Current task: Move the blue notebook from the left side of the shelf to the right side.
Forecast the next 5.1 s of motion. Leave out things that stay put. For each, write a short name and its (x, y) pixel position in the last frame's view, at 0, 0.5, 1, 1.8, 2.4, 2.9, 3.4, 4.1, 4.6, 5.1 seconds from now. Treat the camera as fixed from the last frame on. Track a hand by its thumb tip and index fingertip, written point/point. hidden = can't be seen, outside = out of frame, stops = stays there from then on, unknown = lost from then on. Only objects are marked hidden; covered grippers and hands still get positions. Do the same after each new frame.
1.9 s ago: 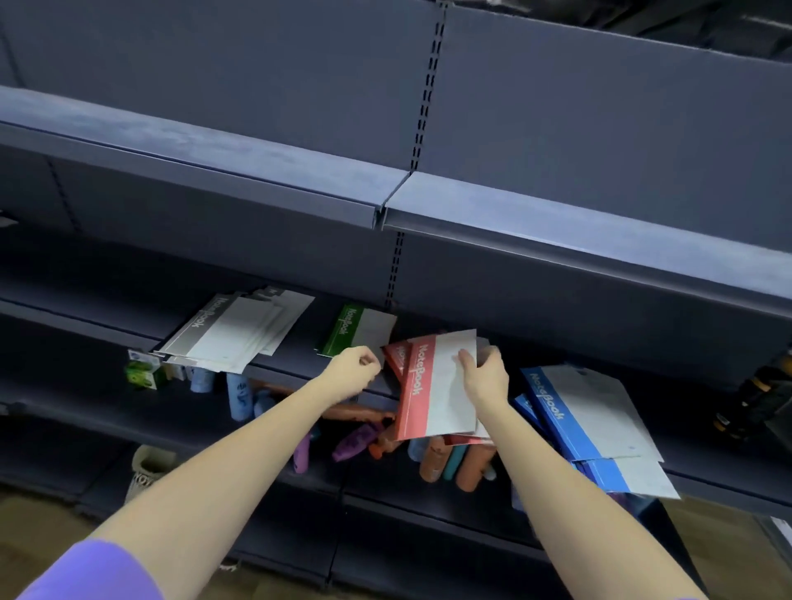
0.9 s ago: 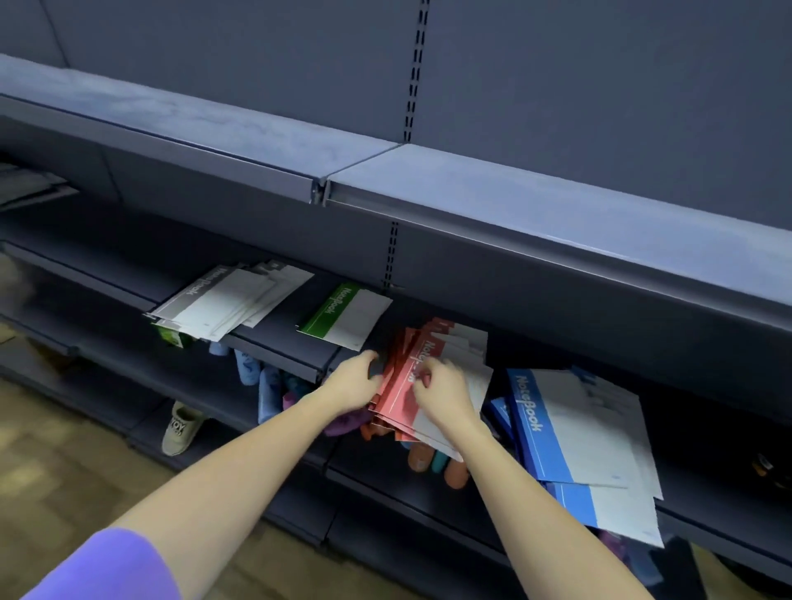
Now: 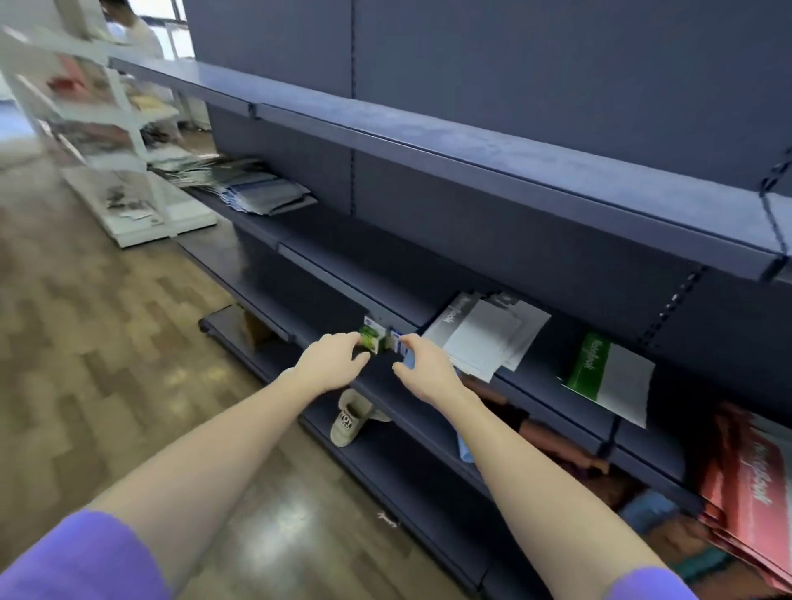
blue and white notebook: (272, 194) (272, 194) (272, 194) (272, 194) (271, 198) (258, 199) (245, 203) (252, 217) (252, 214) (250, 233)
left hand: (366, 353)/(359, 347) (306, 269)/(300, 261) (280, 235)/(276, 231) (237, 201)/(244, 189) (239, 195)/(249, 189) (224, 203)/(239, 195) (211, 204)/(234, 193) (214, 193)/(230, 192) (227, 192)/(236, 201) (244, 208)/(251, 207)
right hand: (398, 363)/(402, 338) (329, 278)/(337, 261) (297, 238)/(307, 223) (249, 205)/(257, 202) (265, 200)/(277, 210) (248, 206)/(261, 207) (232, 208)/(243, 216) (236, 217)/(253, 224) (238, 219)/(246, 218) (241, 247)/(246, 243)

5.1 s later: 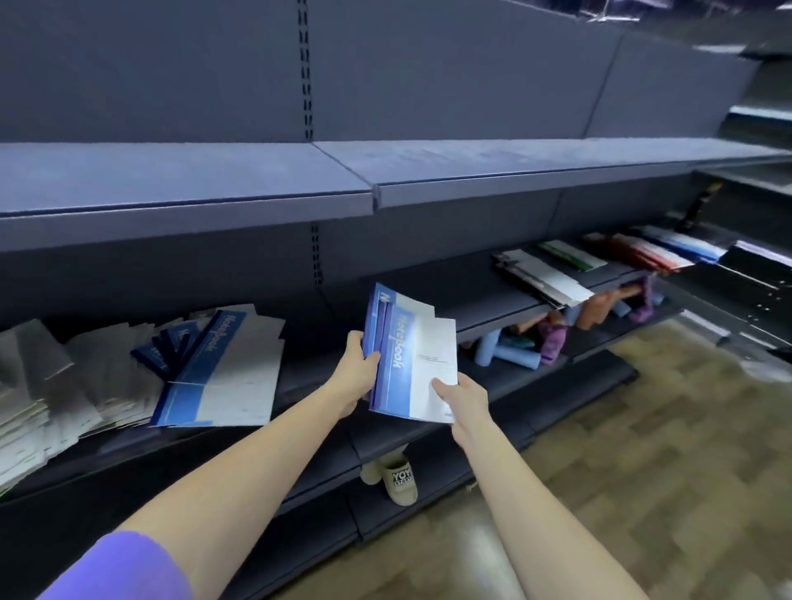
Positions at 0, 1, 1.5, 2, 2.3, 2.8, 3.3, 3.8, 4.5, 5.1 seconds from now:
blue and white notebook: (417, 364) (606, 329) (646, 273) (682, 256) (696, 245) (705, 233) (692, 237) (711, 222) hidden hidden
blue and white notebook: hidden hidden hidden (657, 248) (677, 241) (678, 237) (673, 233) (698, 233) (712, 227) hidden
blue and white notebook: hidden hidden hidden hidden hidden hidden hidden (647, 235) (665, 239) (673, 241)
left hand: (374, 349)/(374, 341) (572, 310)/(568, 299) (620, 265)/(613, 258) (652, 247)/(642, 236) (669, 237)/(658, 228) (666, 232)/(655, 222) (663, 230)/(648, 223) (686, 229)/(669, 225) (695, 230)/(685, 228) (694, 230)/(687, 226)
right hand: (431, 386)/(434, 375) (621, 350)/(618, 343) (658, 294)/(661, 302) (690, 274)/(695, 279) (713, 257)/(713, 261) (727, 239)/(722, 241) (712, 240)/(712, 240) (706, 236)/(704, 236) (711, 235)/(707, 244) (713, 236)/(710, 237)

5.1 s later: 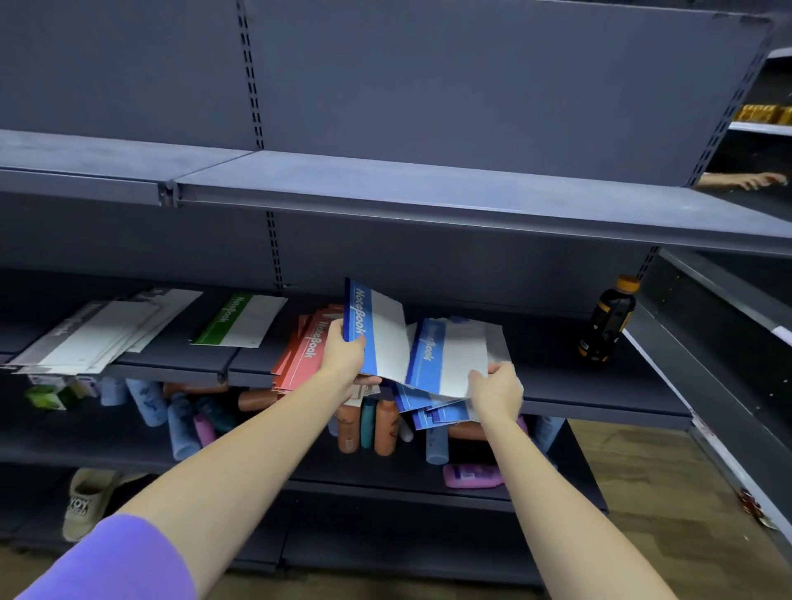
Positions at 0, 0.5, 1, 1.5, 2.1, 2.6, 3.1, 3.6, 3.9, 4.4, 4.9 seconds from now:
blue and white notebook: (448, 358) (403, 363) (403, 363) (403, 363) (403, 363) hidden hidden hidden hidden hidden hidden
blue and white notebook: (377, 332) (414, 340) (454, 364) (454, 361) (454, 361) hidden hidden hidden hidden hidden hidden
left hand: (361, 337)/(357, 325) (389, 342)/(385, 333) (383, 349)/(388, 340) (295, 368)/(305, 363) outside/(7, 419) outside outside outside outside outside outside
right hand: (479, 372)/(489, 373) (437, 363)/(444, 370) (493, 385)/(500, 374) (344, 376)/(352, 363) (50, 412)/(70, 400) outside outside outside outside outside outside

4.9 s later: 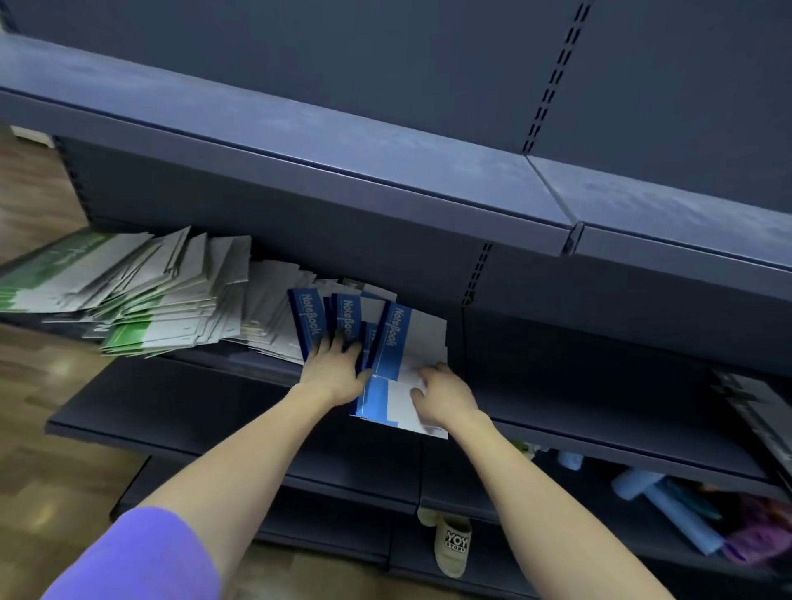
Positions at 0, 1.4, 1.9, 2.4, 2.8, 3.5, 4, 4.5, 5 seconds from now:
blue and white notebook: (408, 350) (454, 388) (459, 391) (462, 394) (488, 404) (588, 437) outside outside outside
blue and white notebook: (398, 406) (462, 460) (453, 463) (438, 463) (463, 475) (568, 524) outside outside outside
left hand: (369, 369)/(357, 339) (431, 421)/(412, 379) (424, 416)/(411, 380) (426, 408)/(425, 386) (439, 405)/(436, 380) (532, 428)/(511, 433) (716, 495)/(700, 490) outside outside
right hand: (414, 387)/(418, 370) (463, 406)/(506, 406) (467, 410)/(501, 414) (471, 405)/(483, 419) (507, 432)/(510, 425) (592, 462)/(586, 454) (769, 538)/(779, 535) outside outside

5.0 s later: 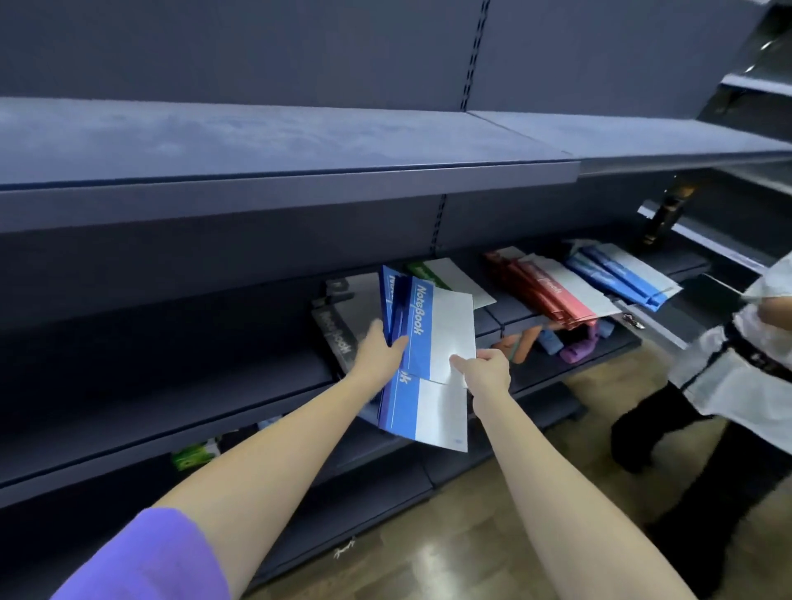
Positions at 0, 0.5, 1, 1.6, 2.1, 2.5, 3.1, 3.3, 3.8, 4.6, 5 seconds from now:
blue and white notebook: (439, 333) (509, 298) (541, 279) (643, 258) (671, 265) (678, 259) (718, 242) (718, 242) hidden hidden hidden
blue and white notebook: (426, 408) (490, 371) (519, 349) (592, 305) (625, 297) (626, 293) (633, 290) (630, 282) (668, 268) hidden hidden
blue and white notebook: hidden hidden hidden hidden hidden hidden (633, 293) (634, 288) (643, 287) (647, 281) (645, 274)
blue and white notebook: hidden hidden hidden (587, 250) (626, 244) (628, 242) (627, 244) (622, 242) (632, 241) (640, 259) (632, 264)
blue and white notebook: hidden hidden hidden (569, 239) (614, 240) (617, 238) (616, 238) (611, 240) (617, 235) (624, 236) (615, 238)
left hand: (403, 334)/(395, 331) (460, 310)/(442, 307) (487, 293)/(477, 288) (570, 270)/(557, 272) (603, 268)/(602, 274) (605, 265)/(602, 273) (613, 267)/(598, 267) (610, 266)/(595, 267) (616, 264)/(602, 265) (615, 260)/(615, 260) (607, 265)/(600, 265)
right hand: (456, 356)/(472, 356) (508, 322)/(518, 321) (540, 308)/(548, 299) (640, 275)/(639, 264) (663, 279)/(661, 271) (664, 271)/(667, 268) (645, 269)/(646, 267) (654, 272)/(649, 264) (644, 270)/(642, 279) (675, 266)/(659, 261) (658, 267)/(646, 264)

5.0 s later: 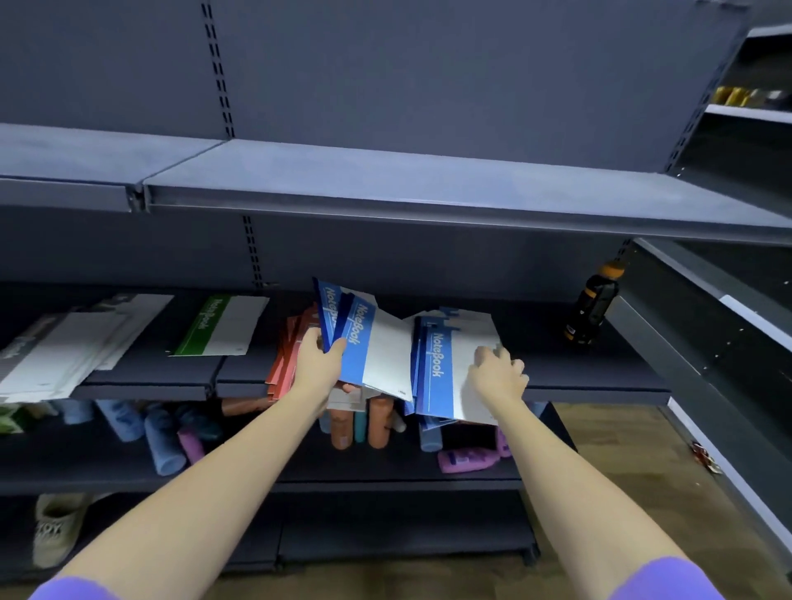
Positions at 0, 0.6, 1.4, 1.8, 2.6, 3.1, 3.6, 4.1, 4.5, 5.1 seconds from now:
blue and white notebook: (458, 372) (486, 344) hidden hidden hidden hidden hidden hidden hidden hidden
blue and white notebook: (376, 348) (425, 350) (471, 339) hidden hidden hidden hidden hidden hidden hidden
blue and white notebook: hidden (385, 340) (408, 341) (459, 353) (478, 381) hidden hidden hidden hidden hidden
blue and white notebook: (330, 304) (367, 310) (368, 304) (381, 328) (430, 330) (460, 352) (470, 348) (470, 348) (470, 348) hidden
left hand: (341, 339)/(337, 338) (377, 343)/(368, 339) (374, 339)/(366, 335) (365, 332)/(355, 320) (409, 338)/(399, 335) (404, 358)/(407, 349) (361, 361)/(362, 351) (132, 418)/(137, 400) outside outside
right hand: (484, 367)/(480, 359) (449, 355)/(463, 351) (439, 338)/(447, 347) (495, 360)/(501, 347) (470, 352)/(470, 345) (500, 364)/(504, 357) (408, 362)/(409, 350) (167, 414)/(178, 388) (22, 431)/(38, 402) outside

